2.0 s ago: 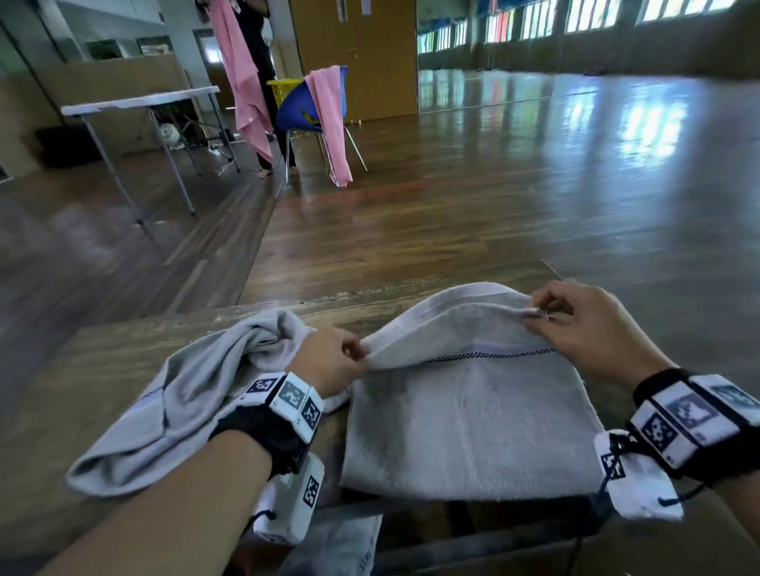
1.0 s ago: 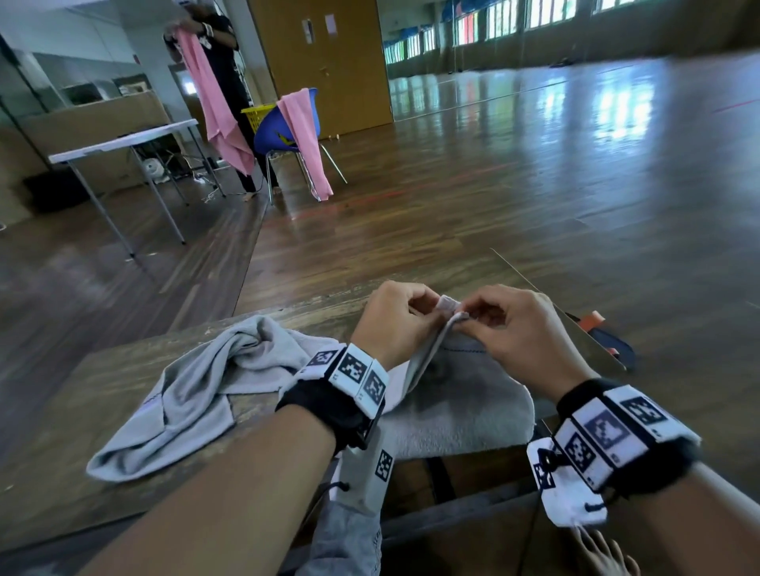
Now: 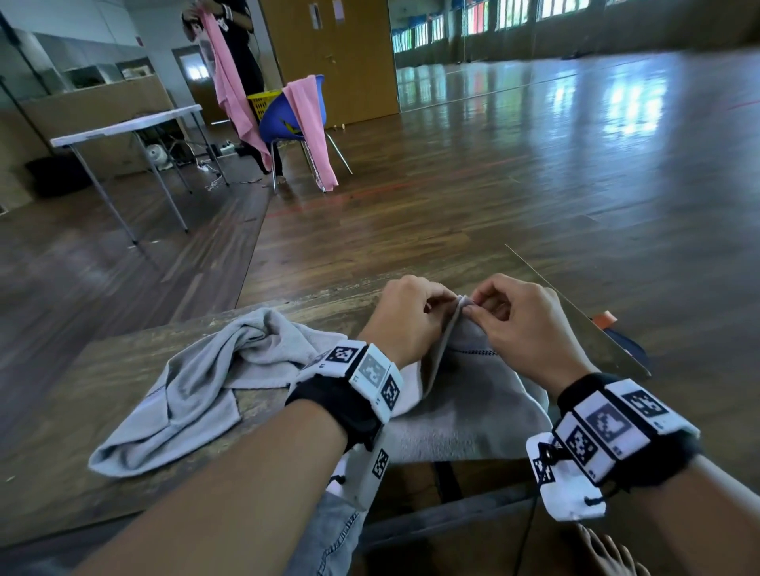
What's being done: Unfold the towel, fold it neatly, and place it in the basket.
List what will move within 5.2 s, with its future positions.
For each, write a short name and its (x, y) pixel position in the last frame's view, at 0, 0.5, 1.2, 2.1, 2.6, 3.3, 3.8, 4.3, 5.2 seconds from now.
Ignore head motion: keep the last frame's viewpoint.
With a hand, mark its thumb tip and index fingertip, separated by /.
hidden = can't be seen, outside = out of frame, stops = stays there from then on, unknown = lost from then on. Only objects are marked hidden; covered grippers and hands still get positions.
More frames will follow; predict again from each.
grey towel with checkered stripe: (465, 392) (469, 389) (463, 388) (456, 373) (452, 371) (449, 377) (450, 306) (442, 334) (452, 364)
left hand: (456, 300)/(460, 301) (462, 302)/(462, 304) (452, 297)/(444, 303) (403, 341)/(392, 347) (348, 325)/(351, 330) (354, 318)/(358, 315) (325, 225)/(331, 227) (344, 363)/(344, 364) (364, 343)/(359, 348)
right hand: (465, 308)/(472, 312) (457, 308)/(472, 309) (454, 298)/(450, 294) (488, 268)/(487, 269) (541, 268)/(545, 275) (520, 276)/(533, 288) (551, 200)/(553, 205) (559, 344)/(561, 351) (513, 318)/(519, 323)

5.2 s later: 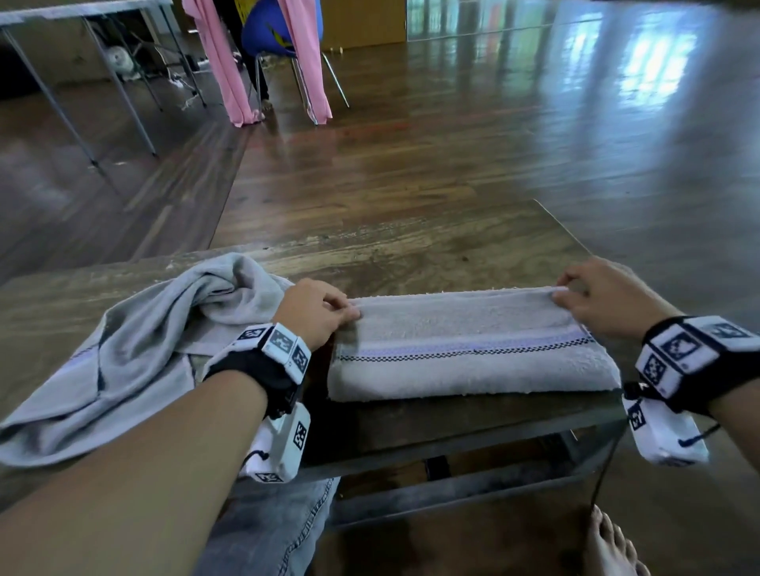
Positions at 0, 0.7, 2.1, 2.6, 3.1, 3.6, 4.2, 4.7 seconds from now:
grey towel with checkered stripe: (469, 344) (447, 346) (471, 326) (473, 312) (469, 324) (461, 325) (459, 353) (463, 358)
left hand: (361, 310)/(354, 314) (332, 296)/(328, 285) (345, 322)/(336, 334) (343, 278)/(345, 288) (340, 340)/(334, 352) (408, 350)/(404, 337) (453, 351)/(439, 314) (453, 352)/(439, 305)
right hand: (550, 293)/(559, 301) (558, 277)/(556, 286) (594, 324)/(609, 345) (607, 270)/(612, 280) (598, 363)/(625, 374) (516, 371)/(510, 356) (459, 356)/(447, 319) (465, 356)/(462, 306)

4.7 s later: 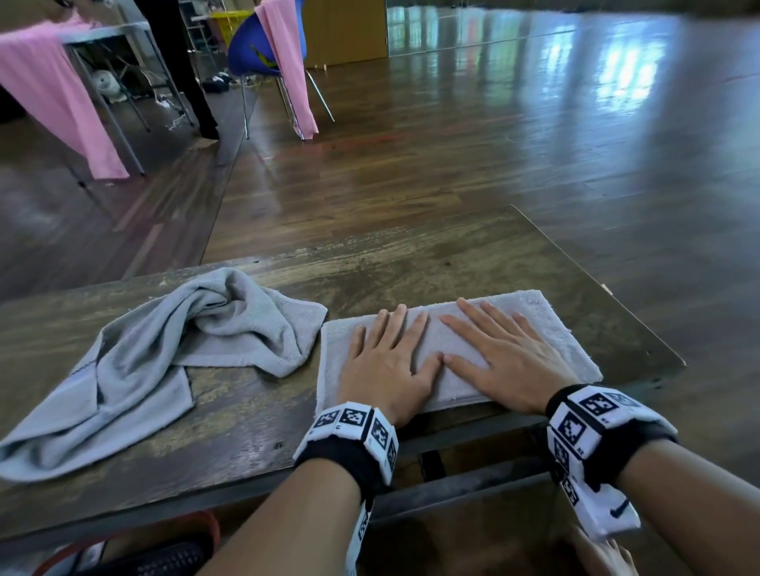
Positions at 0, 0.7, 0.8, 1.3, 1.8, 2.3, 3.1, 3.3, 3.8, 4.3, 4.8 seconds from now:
grey towel with checkered stripe: (445, 354) (445, 354) (445, 354) (445, 354) (439, 355) (429, 331) (455, 340) (462, 337) (463, 379) (454, 362) (453, 357)
left hand: (436, 351)/(422, 308) (419, 356)/(394, 309) (417, 356)/(391, 309) (405, 356)/(379, 309) (398, 355)/(367, 311) (399, 350)/(357, 348) (380, 424)/(380, 349) (419, 415)/(396, 378) (419, 360)/(396, 390) (405, 329)/(391, 362) (405, 321)/(392, 351)
right hand: (448, 354)/(444, 308) (476, 340)/(497, 296) (485, 339)/(508, 296) (492, 336)/(522, 292) (480, 336)/(507, 290) (449, 402)/(432, 333) (493, 372)/(513, 383) (488, 343)/(511, 368) (496, 336)/(518, 366) (482, 318)/(495, 344) (482, 320)/(495, 311)

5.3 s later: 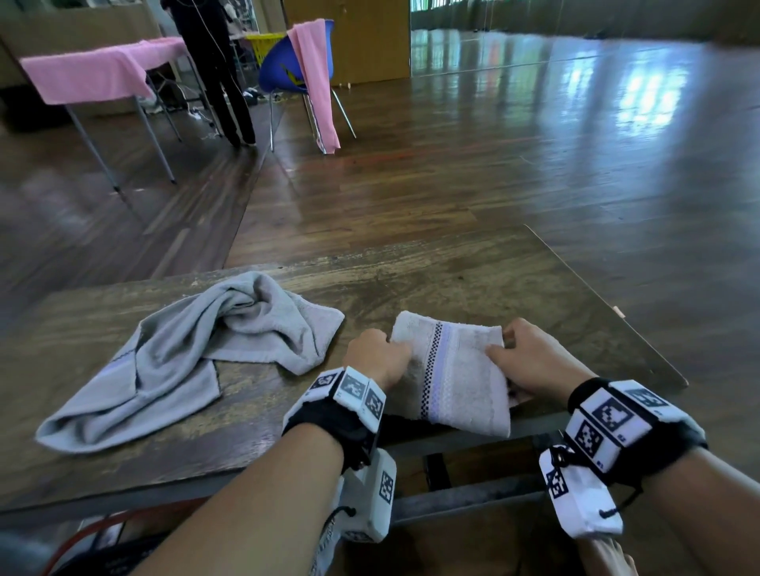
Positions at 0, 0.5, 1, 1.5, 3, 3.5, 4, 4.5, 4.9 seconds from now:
grey towel with checkered stripe: (451, 373) (421, 372) (406, 347) (400, 343) (415, 369) (415, 369) (415, 369) (418, 374) (335, 391)
left hand: (403, 344)/(395, 360) (409, 364)/(391, 358) (407, 388)/(430, 351) (452, 359)/(447, 359) (388, 350)/(371, 314) (372, 358)/(352, 333) (364, 361)/(353, 338) (394, 367)/(370, 347) (304, 384)/(307, 375)
right hand: (488, 343)/(496, 341) (469, 370)/(478, 380) (487, 398)/(475, 395) (472, 397)/(456, 369) (411, 357)/(437, 315) (420, 373)/(456, 329) (422, 379)/(462, 332) (419, 380)/(459, 330) (353, 376)/(401, 323)

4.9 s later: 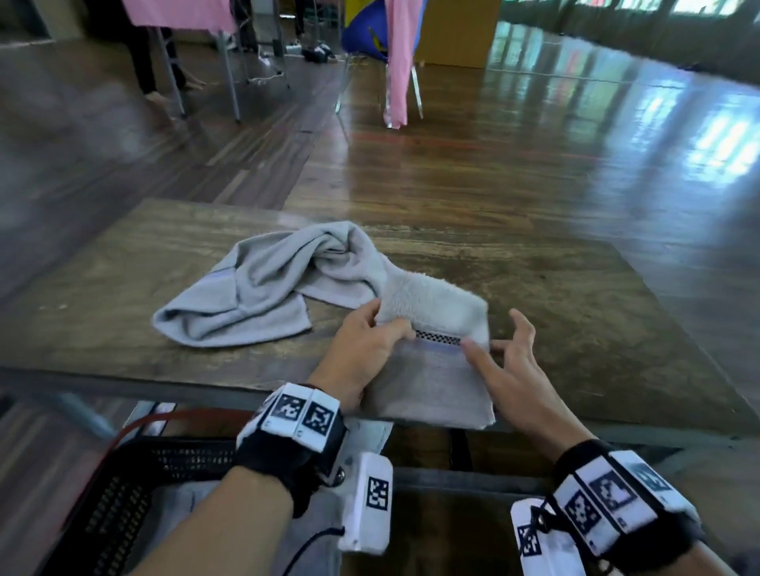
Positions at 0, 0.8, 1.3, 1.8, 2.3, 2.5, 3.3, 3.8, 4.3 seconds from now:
grey towel with checkered stripe: (430, 350) (118, 540) (195, 512) (200, 503) hidden hidden hidden (186, 515) (186, 515)
grey towel with checkered stripe: (273, 283) (273, 283) (273, 283) (273, 283) (331, 266) (344, 273) (502, 285) (504, 313) (504, 324)
left hand: (414, 335)/(418, 327) (83, 573)/outside (170, 552)/(172, 541) (135, 531)/(134, 533) (206, 320)/(207, 310) (253, 332)/(250, 313) (490, 265)/(469, 265) (440, 220)/(413, 236) (533, 297)/(513, 308)
right hand: (463, 339)/(507, 303) (97, 503)/(90, 468) (162, 481)/(165, 460) (105, 471)/(111, 457) (244, 336)/(241, 312) (305, 353)/(302, 326) (644, 239)/(638, 231) (681, 251)/(676, 254) (578, 267)/(586, 270)

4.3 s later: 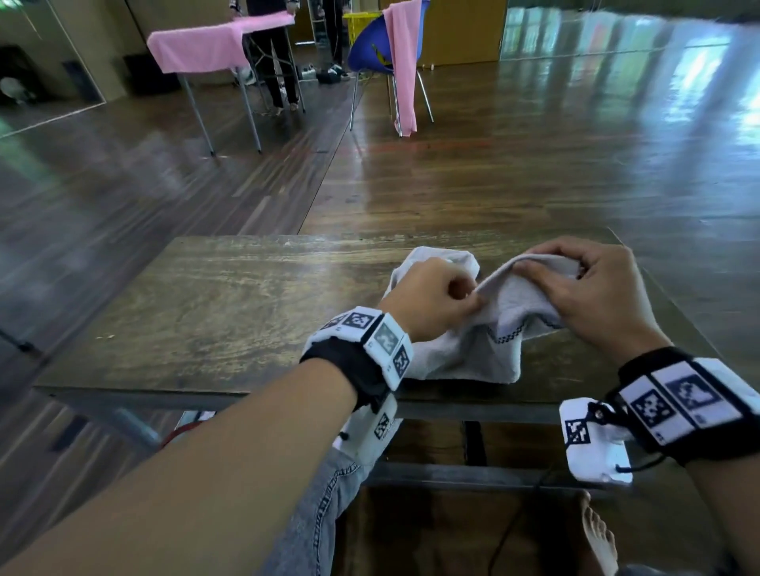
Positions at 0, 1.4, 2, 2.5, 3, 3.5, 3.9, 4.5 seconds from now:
grey towel with checkered stripe: (487, 321) (440, 206) (433, 196) (425, 254) (426, 287) (425, 328) (430, 382) (433, 353)
left hand: (483, 295)/(468, 306) (413, 190)/(401, 190) (368, 173)/(356, 176) (358, 293)/(350, 286) (332, 310)/(320, 324) (313, 346)/(288, 360) (331, 327)/(325, 343) (339, 282)/(329, 292)
right hand: (513, 265)/(517, 266) (477, 196)/(477, 192) (504, 179)/(501, 168) (502, 270)/(498, 270) (528, 328)/(520, 322) (543, 330)/(538, 341) (527, 309)/(522, 321) (499, 267)/(499, 271)

